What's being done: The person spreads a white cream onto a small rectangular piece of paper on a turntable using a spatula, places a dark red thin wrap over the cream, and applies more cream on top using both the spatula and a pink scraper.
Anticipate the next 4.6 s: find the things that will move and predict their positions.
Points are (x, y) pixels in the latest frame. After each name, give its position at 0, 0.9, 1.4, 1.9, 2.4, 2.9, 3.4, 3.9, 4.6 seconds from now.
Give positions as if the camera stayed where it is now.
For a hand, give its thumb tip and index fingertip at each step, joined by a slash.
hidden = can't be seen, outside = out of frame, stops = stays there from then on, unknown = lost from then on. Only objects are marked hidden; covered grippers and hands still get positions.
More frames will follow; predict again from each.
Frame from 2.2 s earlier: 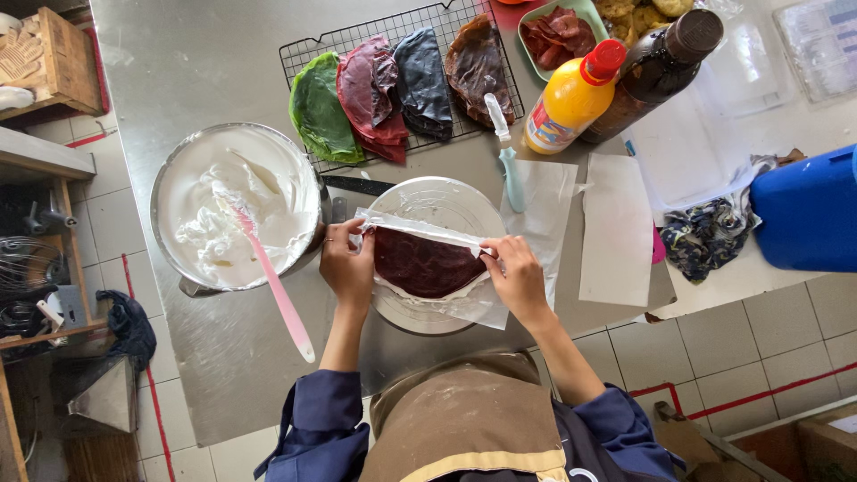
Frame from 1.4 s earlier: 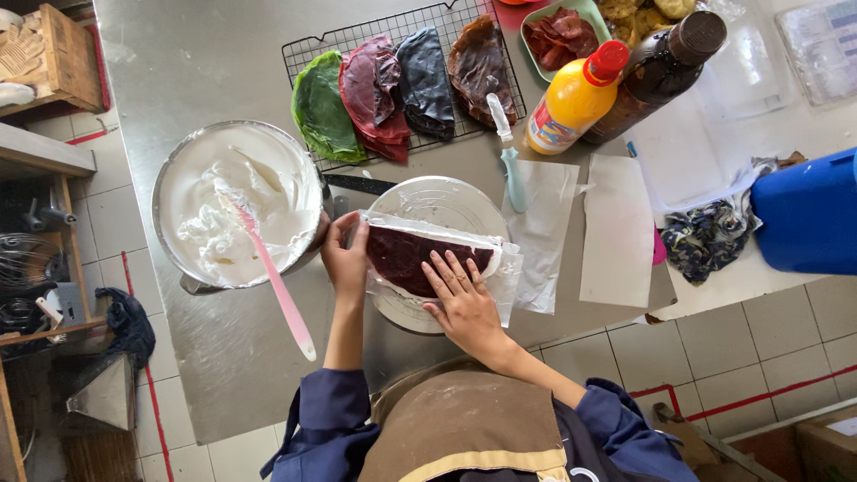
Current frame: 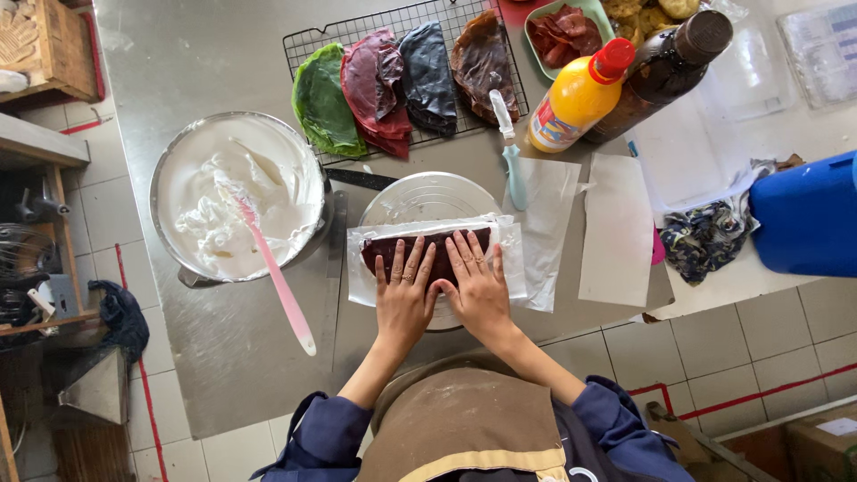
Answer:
pink silicone spatula: (269, 262) (269, 262) (269, 262) (269, 262) (289, 249) (301, 254) (330, 230) (503, 274) (396, 199)
dark red half-moon crepe: (427, 258) (425, 265) (426, 268) (421, 277) (421, 277) (421, 277) (421, 277) (434, 260) (428, 270)
left hand: (438, 281)/(430, 246) (388, 289)/(366, 259) (405, 304)/(398, 275) (306, 310)/(296, 295) (299, 271)/(205, 287) (300, 269)/(207, 282) (317, 299)/(282, 293) (404, 320)/(395, 294) (397, 311)/(383, 282)
right hand: (438, 281)/(452, 241) (447, 282)/(455, 245) (434, 309)/(425, 276) (281, 321)/(279, 308) (316, 291)/(325, 289) (339, 262)/(348, 272) (391, 262)/(385, 282) (558, 289)/(552, 272) (467, 249)/(451, 233)

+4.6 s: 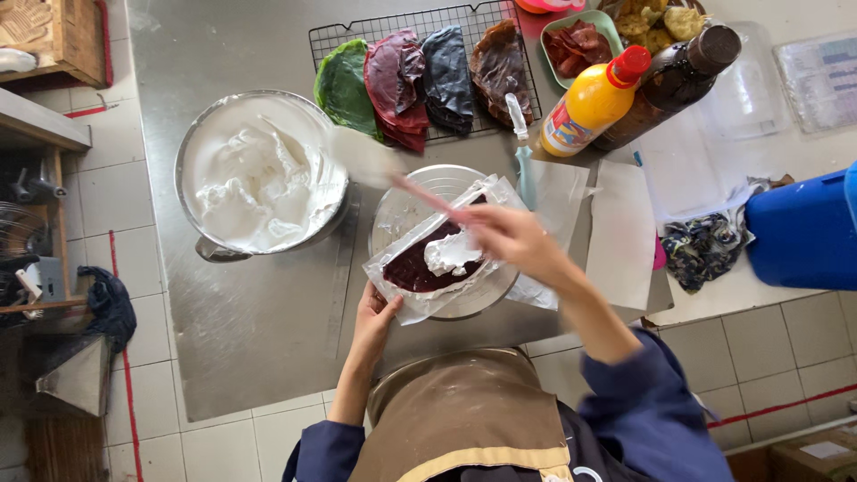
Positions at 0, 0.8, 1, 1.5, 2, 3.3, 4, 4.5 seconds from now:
pink silicone spatula: (408, 185) (339, 146) stops
offset spatula with light blue handle: (522, 149) (520, 147) (530, 149) (476, 293) (476, 287) (480, 289) (475, 298) (499, 271)
left hand: (401, 297)/(388, 269) (388, 286)/(382, 263) (390, 288)/(385, 266) (398, 297)/(390, 275) (402, 299)/(392, 276) (402, 299)/(393, 279) (404, 299)/(394, 279) (410, 304)/(397, 281)
right hand: (479, 233)/(464, 217) (512, 182)/(531, 172) (535, 178)/(549, 170) (497, 317)/(490, 291) (496, 305)/(490, 283) (500, 305)/(495, 287) (497, 315)/(495, 298) (515, 289)/(514, 276)

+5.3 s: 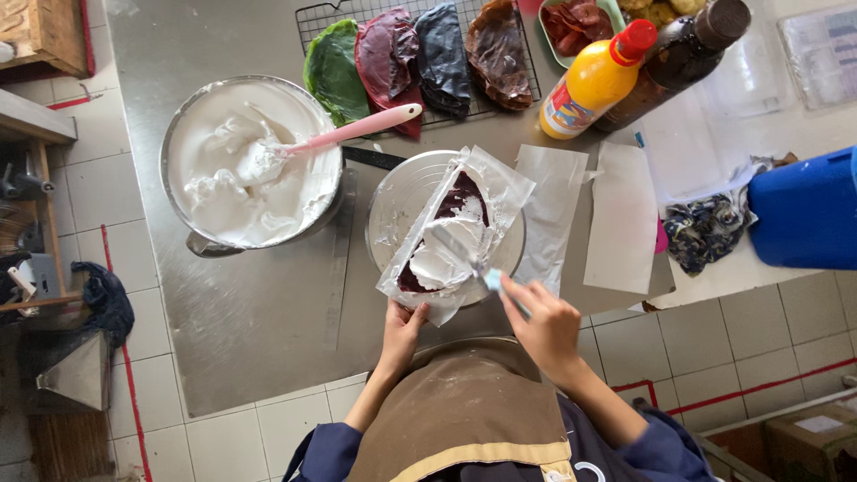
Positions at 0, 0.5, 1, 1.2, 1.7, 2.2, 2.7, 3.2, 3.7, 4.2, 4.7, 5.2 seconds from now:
offset spatula with light blue handle: (485, 273) (450, 302) (460, 298) (436, 299) (453, 283) (452, 304) (476, 281) (480, 266) (491, 235) (486, 250) (506, 220) (500, 224)
right hand: (506, 297)/(504, 279) (469, 319)/(463, 298) (476, 317)/(471, 296) (459, 315)/(452, 298) (474, 301)/(467, 284) (473, 324)/(469, 306) (496, 296)/(488, 283) (499, 282)/(498, 274) (510, 254)/(509, 244) (507, 264)/(503, 249) (527, 236)/(526, 226) (523, 239)/(527, 226)

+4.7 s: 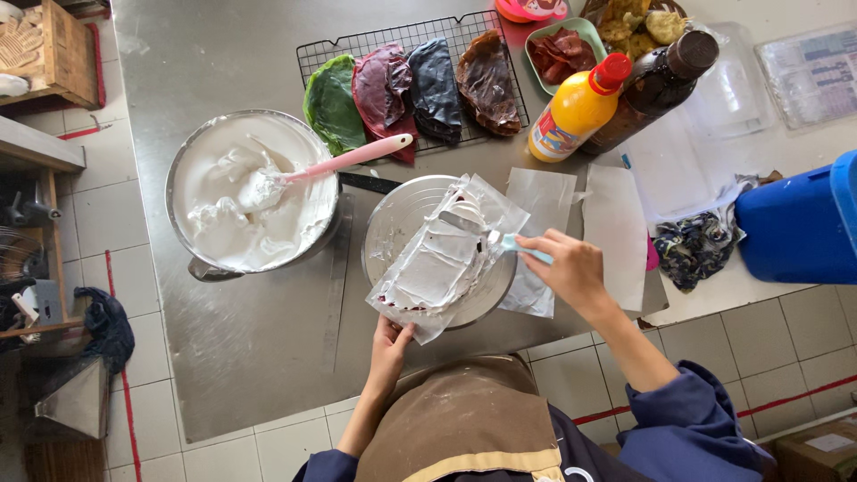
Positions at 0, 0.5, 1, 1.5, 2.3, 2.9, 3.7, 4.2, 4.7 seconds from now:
offset spatula with light blue handle: (501, 238) (496, 242) (454, 301) (495, 275) (468, 311) (473, 302) (467, 305) (482, 268) (412, 266)
left hand: (411, 325)/(405, 304) (410, 324)/(402, 301) (412, 322)/(405, 301) (405, 319)/(400, 299) (412, 322)/(406, 301) (428, 327)/(426, 315) (425, 327)/(421, 312) (418, 328)/(416, 311) (408, 326)/(408, 309)
right hand: (522, 254)/(520, 243) (518, 256)/(521, 244) (475, 314)/(469, 301) (516, 288)/(516, 282) (484, 331)/(483, 317) (490, 323)/(490, 305) (488, 318)/(483, 305) (501, 279)/(498, 270) (450, 290)/(434, 262)

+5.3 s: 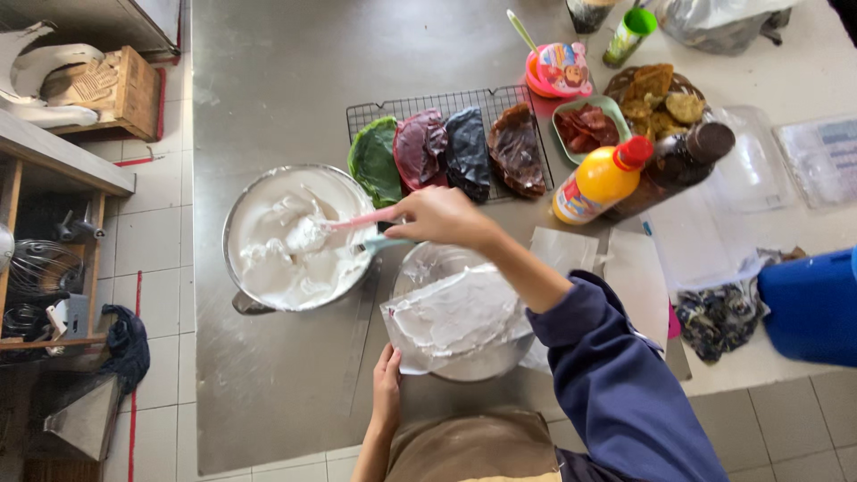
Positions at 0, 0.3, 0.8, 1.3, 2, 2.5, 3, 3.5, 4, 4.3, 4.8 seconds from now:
round cake turntable: (465, 309) (459, 307) (461, 291) stops
rectangular plastic sheet with cream layers: (463, 319) (460, 316) (461, 301) stops
dark red half-moon crepe: (423, 147) (423, 147) (410, 139) (494, 236) (460, 284) (461, 316) (469, 317) (461, 309) stops
left hand: (396, 352)/(407, 338) (383, 347)/(401, 340) (366, 340)/(364, 325) (457, 296)/(435, 258) (425, 297)/(423, 291) (432, 333)/(447, 317) (419, 315)/(449, 311) (405, 310)/(407, 300) (405, 294)/(406, 288) stops
right hand: (391, 231)/(392, 218) (440, 131)/(442, 127) (423, 122)/(419, 120) (482, 216)/(477, 212) (496, 284)/(497, 275) (472, 321)/(473, 295) (510, 282)/(496, 275) (518, 299)/(507, 297) (523, 294)/(517, 289) (523, 293)/(514, 292) (528, 290)/(520, 285)

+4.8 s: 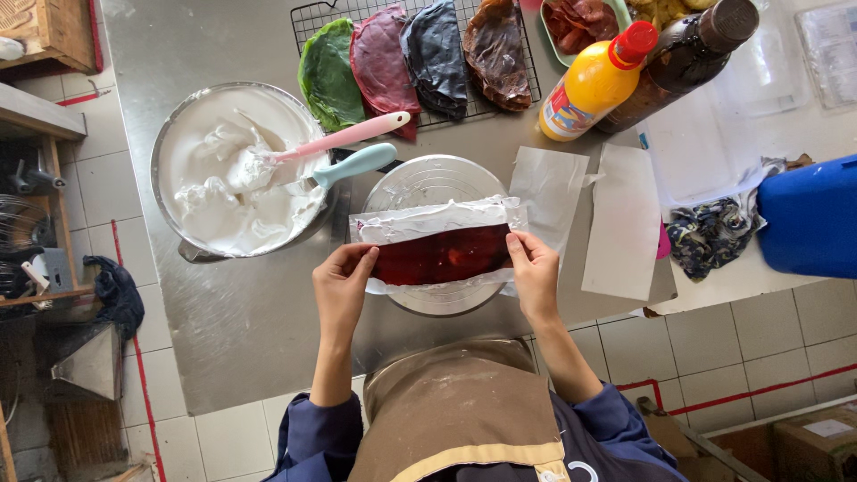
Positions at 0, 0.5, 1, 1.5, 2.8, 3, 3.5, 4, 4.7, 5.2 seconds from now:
round cake turntable: (438, 234) (438, 234) (438, 234) (438, 234) (444, 238) (442, 239) (440, 240) (443, 241) (441, 244) (437, 255)
rectangular plastic sheet with cream layers: (438, 245) (438, 245) (438, 245) (438, 245) (438, 248) (439, 250) (443, 250) (446, 250) (444, 251) (439, 265)
dark red half-moon crepe: (439, 256) (438, 253) (437, 253) (436, 251) (435, 242) (433, 245) (428, 249) (432, 248) (431, 251) (425, 267)
left hand: (373, 250)/(375, 245) (374, 244)/(375, 242) (374, 241)/(374, 239) (374, 231)/(371, 231) (388, 198)/(370, 186) (384, 206)/(366, 192) (374, 239)/(341, 222) (355, 254)/(335, 246) (444, 283)/(420, 239) (329, 289)/(288, 281)
right hand: (510, 236)/(501, 231) (508, 235)/(502, 229) (502, 233)/(496, 232) (501, 233)/(498, 229) (430, 281)/(435, 239) (437, 281)/(435, 241) (436, 280)/(426, 241) (431, 283)/(422, 245) (452, 261)/(457, 219) (364, 202)/(343, 170)

